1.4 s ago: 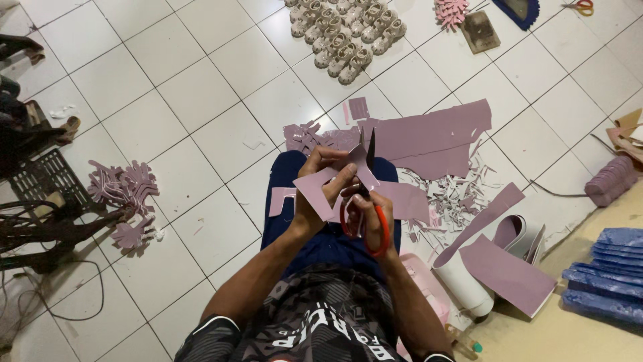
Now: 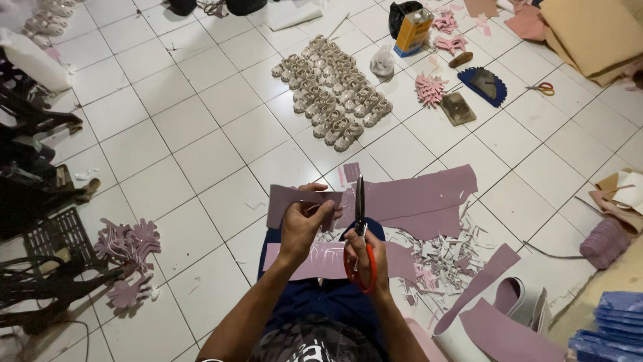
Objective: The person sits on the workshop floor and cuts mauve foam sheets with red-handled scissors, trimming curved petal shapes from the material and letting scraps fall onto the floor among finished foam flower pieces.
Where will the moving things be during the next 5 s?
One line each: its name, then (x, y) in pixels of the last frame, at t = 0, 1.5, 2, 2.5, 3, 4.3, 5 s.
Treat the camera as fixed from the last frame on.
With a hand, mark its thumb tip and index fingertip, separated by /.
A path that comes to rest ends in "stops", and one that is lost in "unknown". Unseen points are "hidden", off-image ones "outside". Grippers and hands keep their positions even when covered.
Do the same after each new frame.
red-handled scissors: (361, 231) (344, 235) (344, 245) (350, 240) (349, 246) (349, 228) (351, 246)
curved mauve foam piece: (299, 199) (305, 171) (326, 170) (335, 183) (330, 186) (343, 245) (329, 247)
left hand: (330, 202)/(326, 187) (325, 209)/(313, 186) (320, 203)/(322, 187) (330, 215)/(333, 203) (329, 211)/(328, 188) (333, 221)/(331, 205) (330, 231)/(327, 198)
right hand: (351, 230)/(347, 242) (342, 244)/(330, 242) (337, 249)/(333, 253) (346, 246)/(334, 249) (339, 253)/(331, 249) (340, 249)/(330, 247) (342, 254)/(339, 247)

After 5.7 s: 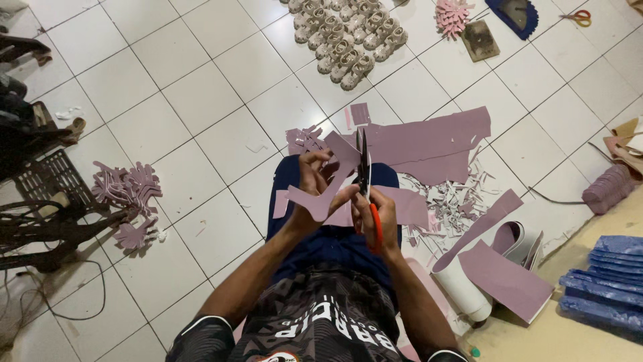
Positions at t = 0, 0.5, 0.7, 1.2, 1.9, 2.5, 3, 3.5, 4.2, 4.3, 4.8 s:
red-handled scissors: (365, 189) (359, 185) (359, 186) (361, 196) (361, 195) (372, 187) (370, 188) (359, 193) (355, 205) (353, 210) (367, 173)
curved mauve foam piece: (330, 189) (318, 179) (311, 176) (308, 162) (318, 177) (318, 176) (289, 164) (313, 142) hidden hidden hidden
long notched mauve foam strip: (344, 209) (344, 209) (344, 209) (344, 209) (344, 209) (344, 209) (344, 209) (344, 209) (299, 262) (296, 270) (289, 223)
left hand: (350, 183)/(330, 152) (341, 167)/(325, 137) (339, 167)/(331, 144) (336, 162)/(340, 144) (343, 172)/(345, 160) (341, 167)/(342, 155) (321, 155)/(318, 151) (332, 141)/(316, 142) (286, 217)/(274, 221) (284, 210)/(278, 219) (334, 193)/(336, 192)
right hand: (354, 192)/(350, 202) (354, 188)/(339, 186) (352, 191)/(339, 192) (352, 201)/(347, 206) (360, 199)/(343, 205) (368, 187)/(357, 198) (356, 190)/(374, 185) (348, 196)/(365, 188) (340, 212)/(352, 197) (338, 218)/(348, 200) (355, 175)/(369, 160)

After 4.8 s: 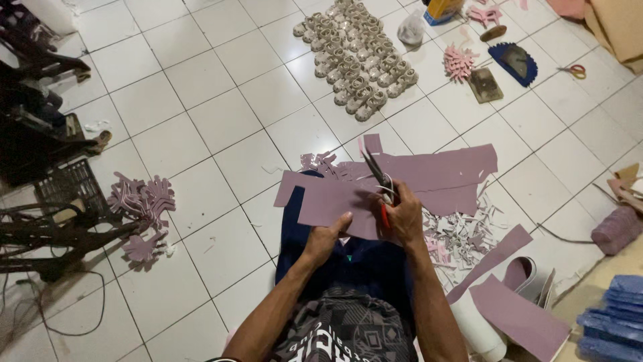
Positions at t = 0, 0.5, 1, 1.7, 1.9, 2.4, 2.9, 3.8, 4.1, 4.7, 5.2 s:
red-handled scissors: (385, 193) (376, 248) (382, 225) (375, 232) (367, 232) (378, 219) (393, 216) (390, 224) (388, 224) (391, 227) (387, 231)
long notched mauve foam strip: (344, 204) (385, 130) (452, 120) (450, 119) (442, 111) (488, 72) (485, 90) (529, 122) (519, 122) (523, 124) (496, 129)
left hand: (352, 211)/(353, 211) (352, 171)/(351, 166) (372, 190)/(371, 189) (362, 191)/(362, 191) (348, 179)/(346, 184) (351, 192)/(350, 191) (375, 184)/(371, 170) (381, 187)/(388, 161) (380, 186)/(385, 163) (380, 189)/(385, 182) (373, 197)/(375, 189)
right hand: (373, 194)/(387, 181) (376, 247)/(362, 247) (378, 226)/(367, 231) (376, 230)/(359, 242) (376, 235)/(353, 238) (383, 226)/(368, 239) (392, 223)/(379, 227) (390, 225)/(372, 230) (379, 226)/(374, 235) (380, 224)/(374, 234) (383, 227)/(367, 229)

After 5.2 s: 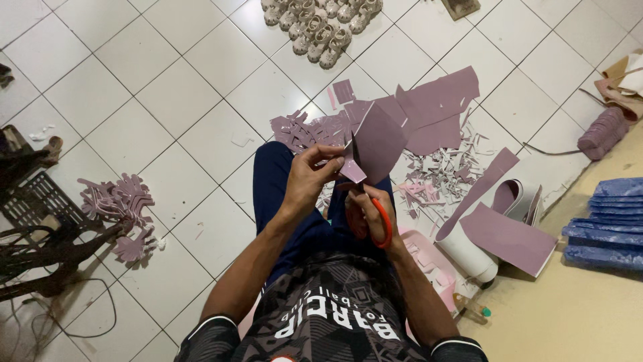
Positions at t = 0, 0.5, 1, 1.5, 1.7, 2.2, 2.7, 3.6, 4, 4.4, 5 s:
red-handled scissors: (362, 193) (356, 199) (358, 205) (359, 209) (358, 209) (363, 215) (365, 217) (358, 210) (354, 209) (354, 204) (323, 192)
long notched mauve foam strip: (380, 139) (361, 133) (364, 143) (365, 146) (364, 148) (365, 152) (360, 148) (357, 152) (348, 149) (339, 144) (313, 121)
left hand: (341, 161)/(343, 151) (340, 173)/(336, 167) (338, 165)/(340, 143) (343, 172)/(342, 148) (341, 174)/(339, 147) (341, 172)/(340, 150) (333, 157)/(338, 140) (339, 170)/(339, 157) (343, 172)/(341, 160) (343, 171)/(341, 158) (280, 131)/(293, 134)
right hand: (356, 191)/(341, 195) (348, 196)/(341, 206) (345, 199)/(342, 214) (347, 204)/(344, 217) (346, 205)/(340, 215) (350, 202)/(342, 208) (345, 204)/(337, 201) (353, 200)/(337, 203) (351, 199)/(343, 212) (348, 199)/(337, 206) (322, 200)/(311, 205)

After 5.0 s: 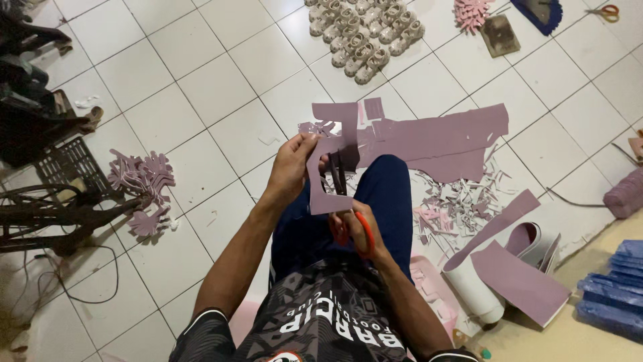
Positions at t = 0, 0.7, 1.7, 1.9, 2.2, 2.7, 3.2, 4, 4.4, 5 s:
red-handled scissors: (344, 199) (353, 190) (388, 183) (387, 178) (421, 229) (423, 239) (360, 205) (366, 196) (397, 188) (358, 195)
long notched mauve foam strip: (346, 129) (349, 123) (324, 127) (254, 138) (309, 221) stops
curved mauve foam piece: hidden hidden (383, 127) (358, 203) (365, 240) (352, 207) (329, 179) (346, 201) (335, 198) (301, 137)
left hand: (313, 133)/(324, 138) (320, 145)/(320, 140) (353, 171)/(345, 161) (351, 219)/(326, 223) (386, 213)/(382, 223) (368, 187)/(369, 188) (341, 169)/(337, 166) (349, 172)/(344, 174) (331, 165)/(350, 178) (331, 143)/(325, 113)
right hand: (341, 206)/(330, 210) (351, 193)/(337, 201) (363, 191)/(372, 180) (369, 187)/(368, 182) (414, 216)/(408, 218) (415, 235)/(409, 237) (357, 212)/(349, 204) (377, 197)/(348, 202) (375, 191)/(379, 183) (351, 202)/(347, 202)

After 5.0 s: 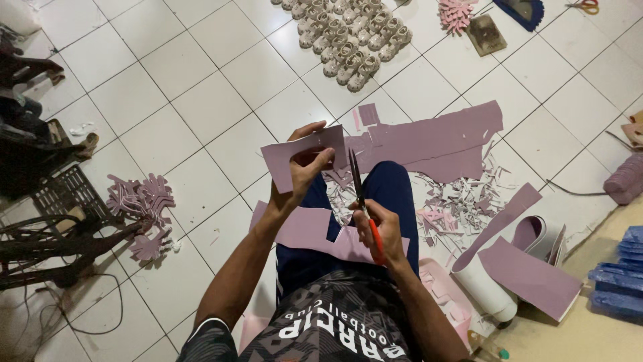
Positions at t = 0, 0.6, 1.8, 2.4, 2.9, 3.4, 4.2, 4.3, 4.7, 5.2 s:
red-handled scissors: (362, 203) (359, 198) (363, 199) (366, 198) (362, 194) (363, 195) (365, 197) (362, 196) (367, 204) (386, 209)
curved mauve foam piece: (301, 149) (307, 156) (321, 182) (314, 172) (308, 167) (308, 140) (326, 158) (323, 161) (316, 167) (320, 150)
left hand: (331, 153)/(324, 124) (339, 161)/(333, 132) (345, 177)/(343, 167) (337, 167)/(339, 157) (346, 175)/(344, 157) (343, 174)/(333, 149) (343, 175)/(340, 164) (338, 175)/(336, 164) (335, 182)/(331, 174) (339, 166)/(335, 162)
right hand: (356, 210)/(351, 211) (355, 211)/(346, 203) (362, 203)/(350, 210) (360, 201)/(348, 205) (354, 201)/(347, 197) (359, 199)/(347, 200) (364, 188)/(349, 197) (359, 185)/(347, 196) (361, 196)/(353, 206) (379, 208)/(377, 220)

